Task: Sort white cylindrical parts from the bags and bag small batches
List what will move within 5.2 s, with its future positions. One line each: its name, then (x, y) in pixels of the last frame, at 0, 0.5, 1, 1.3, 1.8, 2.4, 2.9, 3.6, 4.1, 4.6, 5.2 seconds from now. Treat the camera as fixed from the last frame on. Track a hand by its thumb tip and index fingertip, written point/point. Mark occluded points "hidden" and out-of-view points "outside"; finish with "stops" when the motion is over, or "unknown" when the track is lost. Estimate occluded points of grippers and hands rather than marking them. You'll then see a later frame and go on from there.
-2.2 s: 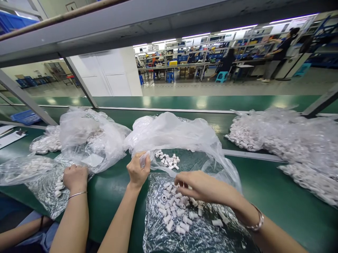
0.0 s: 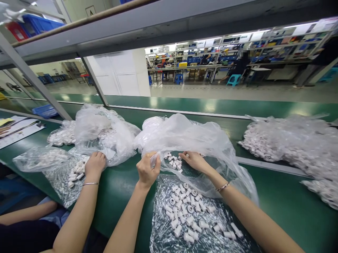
large translucent plastic bag: (191, 143) (178, 136) (190, 149) (193, 148) (193, 143) (191, 139) stops
handful of white cylindrical parts: (187, 156) (196, 174) (213, 204) (216, 209) hidden hidden hidden hidden hidden hidden hidden
handful of white cylindrical parts: hidden hidden hidden hidden hidden (189, 159) (192, 159) (192, 158) (188, 163) (176, 189) hidden

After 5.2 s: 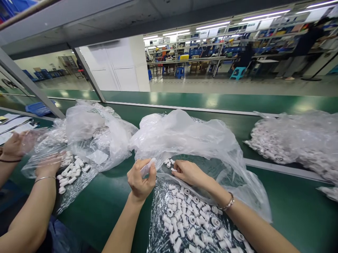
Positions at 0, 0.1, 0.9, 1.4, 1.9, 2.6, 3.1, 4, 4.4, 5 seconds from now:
large translucent plastic bag: (192, 143) (191, 142) (191, 142) (191, 142) (191, 142) (189, 144) (186, 146) (183, 148) (185, 148) (188, 148)
handful of white cylindrical parts: hidden (175, 166) (182, 160) (182, 161) (182, 162) hidden hidden hidden hidden (182, 172)
left hand: (153, 164)/(150, 161) (153, 164)/(150, 161) (153, 164)/(151, 161) (153, 163)/(151, 160) (152, 163)/(150, 160) (147, 161)/(144, 159) (144, 160)/(140, 158) (140, 159)/(137, 156) (141, 159)/(139, 157) (144, 160)/(141, 157)
right hand: (172, 171)/(177, 171) (175, 166)/(176, 168) (174, 156)/(174, 160) (175, 158)/(173, 159) (176, 155)/(175, 164) (170, 154)/(170, 159) (165, 155)/(164, 150) (163, 153)/(162, 151) (169, 153)/(167, 149) (184, 175)/(186, 171)

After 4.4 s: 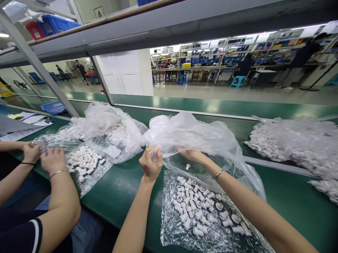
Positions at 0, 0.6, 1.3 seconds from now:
large translucent plastic bag: (195, 141) (198, 142) (219, 146)
left hand: (158, 150)/(156, 148) (160, 151)/(158, 149) (222, 175)/(216, 153)
right hand: (178, 149)/(175, 147) (192, 168)/(193, 166) (216, 184)/(215, 184)

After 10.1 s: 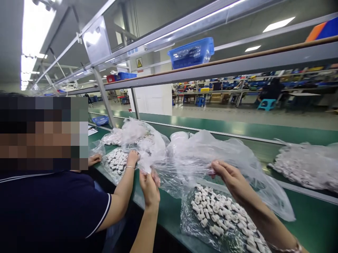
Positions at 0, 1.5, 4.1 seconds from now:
small clear plastic bag: (178, 174) (247, 198) (163, 200)
left hand: (151, 164)/(151, 169) (186, 177)/(185, 182) (174, 191)/(178, 191)
right hand: (213, 164)/(213, 174) outside/(325, 183) (189, 224)/(181, 202)

